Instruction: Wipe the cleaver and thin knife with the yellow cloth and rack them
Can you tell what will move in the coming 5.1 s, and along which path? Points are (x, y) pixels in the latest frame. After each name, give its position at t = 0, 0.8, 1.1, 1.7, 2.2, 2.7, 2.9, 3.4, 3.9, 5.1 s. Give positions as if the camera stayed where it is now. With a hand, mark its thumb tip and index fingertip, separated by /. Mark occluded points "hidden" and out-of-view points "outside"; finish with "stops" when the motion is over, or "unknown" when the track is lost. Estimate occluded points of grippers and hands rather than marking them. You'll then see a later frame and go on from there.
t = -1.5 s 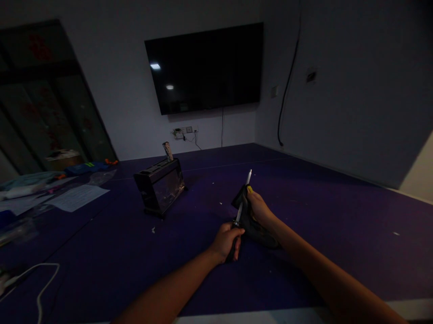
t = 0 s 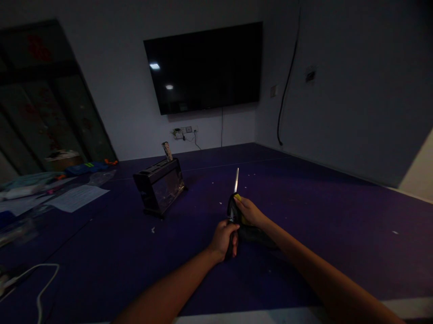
thin knife with black handle: (233, 214) (231, 213) (231, 213) (230, 213) (230, 212) (227, 210) (225, 211) (230, 210) (224, 208) (110, 170)
left hand: (240, 224)/(236, 235) (238, 223)/(235, 235) (237, 223)/(234, 235) (237, 222)/(233, 237) (236, 222)/(235, 231) (235, 221)/(233, 236) (234, 220)/(233, 234) (239, 225)/(235, 237) (230, 219)/(230, 232) (109, 178)/(101, 175)
right hand: (232, 200)/(234, 207) (230, 202)/(232, 211) (229, 203)/(232, 212) (229, 204)/(232, 213) (230, 205)/(233, 216) (234, 206)/(237, 215) (234, 206)/(238, 214) (237, 204)/(240, 213) (239, 203)/(242, 213) (242, 200)/(247, 213)

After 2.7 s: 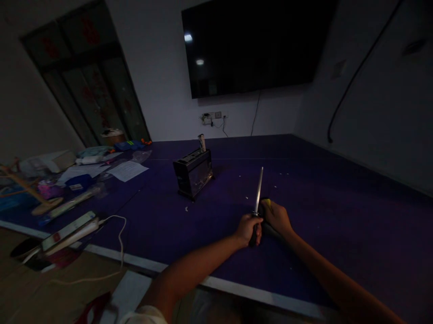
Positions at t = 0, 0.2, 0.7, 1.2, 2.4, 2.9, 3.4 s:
thin knife with black handle: (256, 208) (255, 208) (261, 209) (254, 206) (159, 158) (165, 136) (182, 127)
left hand: (263, 218)/(259, 230) (262, 217)/(258, 228) (266, 223)/(260, 231) (259, 216)/(256, 226) (158, 164)/(152, 160) (156, 132)/(157, 136) (181, 120)/(182, 125)
right hand: (262, 203)/(264, 212) (262, 203)/(264, 211) (265, 202)/(267, 210) (268, 202)/(268, 211) (272, 200)/(274, 212) (272, 200)/(274, 212) (271, 199)/(270, 210)

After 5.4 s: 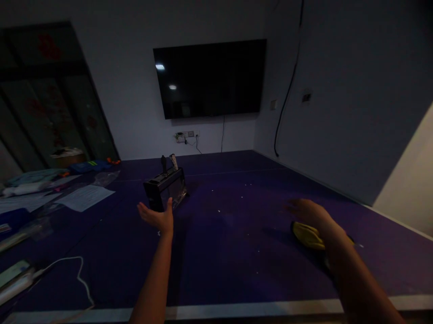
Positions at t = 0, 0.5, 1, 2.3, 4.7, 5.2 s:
thin knife with black handle: (164, 166) (164, 165) (172, 161) (266, 154) (281, 160) (281, 160)
black knife rack: (166, 191) (167, 193) (172, 188) (268, 184) (284, 193) (284, 193)
cleaver with patterned handle: (175, 163) (174, 163) (184, 160) (275, 163) (287, 166) (287, 166)
left hand: (169, 200)/(140, 203) (161, 188)/(142, 191) (165, 184)/(150, 184) (194, 174)/(202, 177) (205, 211)/(222, 207) unknown
right hand: (285, 201)/(288, 203) (235, 182)/(232, 177) (235, 178)/(233, 175) (270, 178)/(300, 171) (213, 216)/(212, 200) unknown

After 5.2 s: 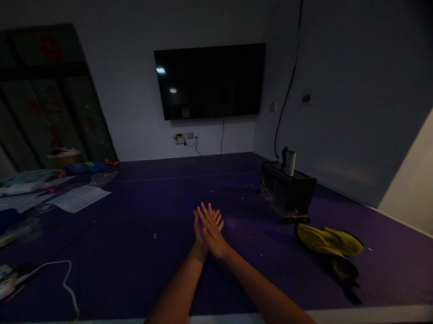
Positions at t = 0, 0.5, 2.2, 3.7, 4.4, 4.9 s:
thin knife with black handle: (284, 158) (284, 158) (284, 158) (284, 154) (228, 152) (209, 155)
black knife rack: (288, 193) (288, 193) (288, 193) (284, 188) (228, 184) (212, 192)
cleaver with patterned handle: (290, 164) (290, 164) (290, 164) (294, 161) (248, 156) (227, 158)

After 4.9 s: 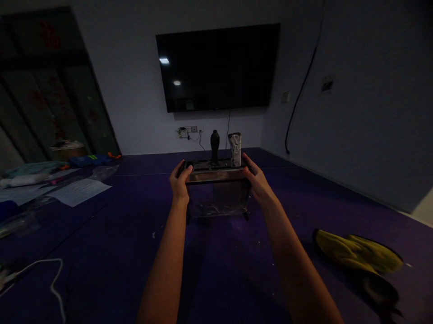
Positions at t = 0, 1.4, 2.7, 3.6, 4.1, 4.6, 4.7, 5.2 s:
thin knife with black handle: (214, 148) (163, 158) stops
yellow and grey cloth: (359, 257) (359, 257) (359, 257) (359, 257) (359, 257) (335, 244) (287, 221) (235, 233)
black knife rack: (217, 190) (167, 191) stops
cleaver with patterned handle: (235, 151) (176, 156) stops
left hand: (190, 166)/(184, 161) (154, 177)/(137, 179) (145, 161)/(156, 177) (149, 164)/(153, 172) (153, 162)/(161, 154) (159, 161)/(170, 162) (160, 161)/(170, 164) (177, 164)/(177, 164)
right hand: (244, 168)/(243, 154) (309, 153)/(292, 155) (285, 159)/(286, 172) (357, 182)/(356, 190) (329, 216)/(332, 207) (309, 220)/(316, 227) (294, 201)/(291, 202) (236, 213)/(229, 216)

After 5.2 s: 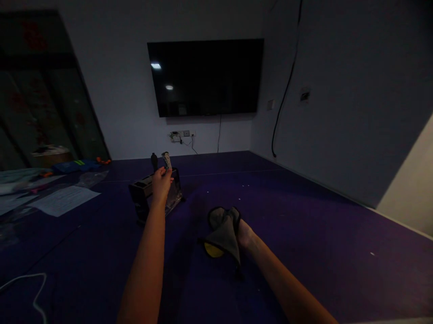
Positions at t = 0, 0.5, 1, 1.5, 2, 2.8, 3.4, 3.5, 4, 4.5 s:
yellow and grey cloth: (223, 235) (232, 231) (234, 232) (241, 230) (243, 241) (244, 232) (235, 230) (234, 230) (230, 235) (232, 234)
cleaver with patterned handle: (167, 162) (170, 150) (172, 137) (220, 219) (221, 213) (200, 212) (212, 211) stops
right hand: (226, 215)/(220, 218) (230, 212)/(220, 214) (231, 211)/(223, 213) (225, 212)/(224, 216) (228, 212)/(228, 215) (237, 216)/(230, 204) (228, 227)/(214, 212) (227, 229)/(212, 214) (218, 239)/(206, 223) (221, 237)/(206, 226)

